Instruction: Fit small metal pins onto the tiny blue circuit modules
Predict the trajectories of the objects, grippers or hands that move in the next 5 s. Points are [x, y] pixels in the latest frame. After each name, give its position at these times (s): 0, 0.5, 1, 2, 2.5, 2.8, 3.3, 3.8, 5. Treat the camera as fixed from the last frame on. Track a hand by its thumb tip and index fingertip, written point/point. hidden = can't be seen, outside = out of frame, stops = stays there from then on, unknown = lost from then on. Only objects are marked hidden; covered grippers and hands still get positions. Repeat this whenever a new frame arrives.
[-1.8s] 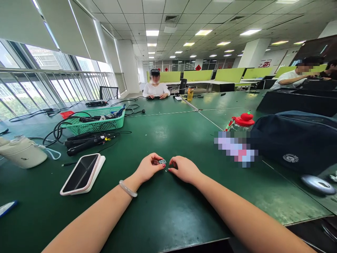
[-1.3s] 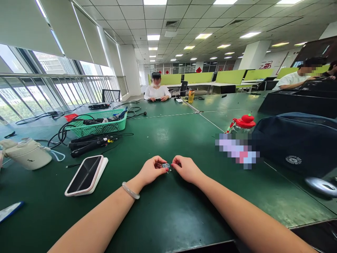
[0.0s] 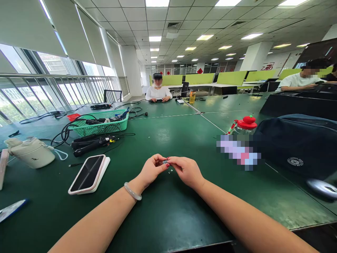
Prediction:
small metal pin: [170, 173] [170, 173] [170, 173] [170, 173] [171, 165] hidden hidden hidden hidden
left hand: [170, 166]/[165, 162] [167, 162]/[164, 159] [169, 164]/[166, 161] [171, 169]/[166, 162] [172, 172]/[167, 165] [171, 172]/[166, 166] [171, 172]/[167, 165] [170, 166]/[170, 161] [126, 157]/[127, 154]
right hand: [172, 164]/[167, 164] [175, 163]/[171, 152] [174, 171]/[173, 173] [174, 169]/[175, 171] [175, 162]/[174, 164] [173, 166]/[172, 167] [173, 165]/[172, 166] [168, 168]/[171, 166] [177, 161]/[178, 165]

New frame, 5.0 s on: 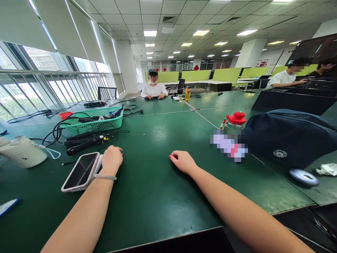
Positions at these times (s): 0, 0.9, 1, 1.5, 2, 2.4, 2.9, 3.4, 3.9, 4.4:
left hand: [121, 154]/[122, 152] [150, 154]/[152, 158] [158, 156]/[160, 161] [160, 155]/[163, 159] [161, 157]/[162, 161] [162, 158]/[164, 161] [159, 158]/[162, 155] [162, 160]/[164, 153] [163, 164]/[165, 153] [163, 163]/[165, 154]
right hand: [171, 156]/[171, 160] [162, 167]/[163, 160] [161, 168]/[162, 160] [159, 166]/[161, 162] [166, 171]/[166, 167] [168, 167]/[167, 169] [163, 162]/[162, 164] [161, 159]/[165, 161] stops

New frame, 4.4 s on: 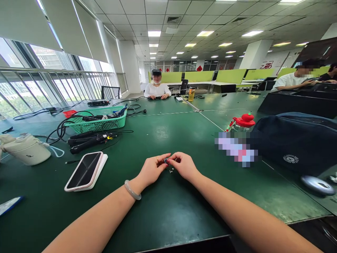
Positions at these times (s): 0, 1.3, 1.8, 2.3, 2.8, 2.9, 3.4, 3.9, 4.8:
tiny blue circuit module: [166, 161] [160, 159] [162, 161] [164, 164] [163, 162] [164, 162] [159, 158] stops
left hand: [168, 165]/[170, 155] [164, 162]/[164, 157] [164, 165]/[165, 158] [170, 169]/[166, 164] [167, 165]/[164, 160] [168, 166]/[164, 161] [162, 161]/[159, 157] stops
right hand: [168, 160]/[169, 162] [173, 171]/[172, 171] [171, 172]/[173, 172] [168, 164]/[168, 165] [167, 161]/[169, 165] [167, 162]/[169, 168] [167, 166]/[167, 167] [168, 169]/[168, 170] [163, 169]/[166, 168]

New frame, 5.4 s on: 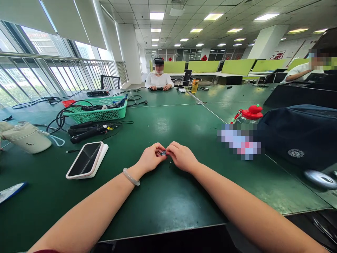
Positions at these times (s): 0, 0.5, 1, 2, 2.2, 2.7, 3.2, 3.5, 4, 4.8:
right hand: [168, 152]/[168, 154] [169, 154]/[168, 155] [169, 154]/[169, 156] [172, 167]/[170, 166] [170, 159]/[170, 161] [169, 152]/[166, 151] [170, 152]/[165, 151] [170, 151]/[166, 149] [171, 152]/[167, 151] [176, 162]/[175, 162]

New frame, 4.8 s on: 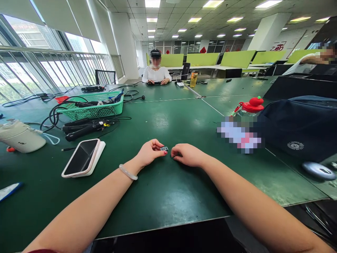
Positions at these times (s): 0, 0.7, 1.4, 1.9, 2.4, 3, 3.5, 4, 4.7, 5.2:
left hand: [168, 154]/[162, 148] [169, 156]/[164, 149] [170, 155]/[164, 150] [169, 152]/[164, 146] [168, 152]/[166, 146] [168, 151]/[170, 147] [117, 141]/[122, 138] [119, 141]/[119, 139] [128, 139]/[126, 139] [162, 146]/[162, 149]
right hand: [175, 158]/[174, 158] [175, 147]/[175, 149] [171, 149]/[170, 150] [168, 150]/[169, 148] [168, 152]/[169, 149] [164, 154]/[167, 151] [176, 141]/[176, 146] [175, 143]/[175, 147] [173, 146]/[171, 148] [172, 149]/[170, 148]

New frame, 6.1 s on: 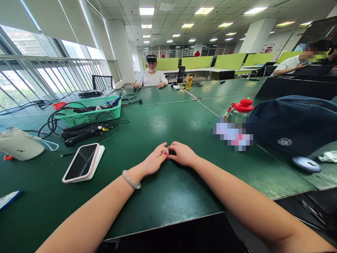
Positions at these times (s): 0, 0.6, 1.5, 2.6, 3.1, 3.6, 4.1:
left hand: [170, 151]/[169, 156] [163, 146]/[166, 148] [168, 156]/[167, 146] [165, 153]/[167, 147] [164, 152]/[165, 147] [167, 156]/[166, 149] [167, 156]/[165, 149]
right hand: [167, 157]/[167, 153] [171, 154]/[172, 156] [168, 149]/[170, 143] [173, 153]/[172, 152] [173, 156]/[174, 157] [168, 151]/[167, 152] [167, 151]/[167, 152]

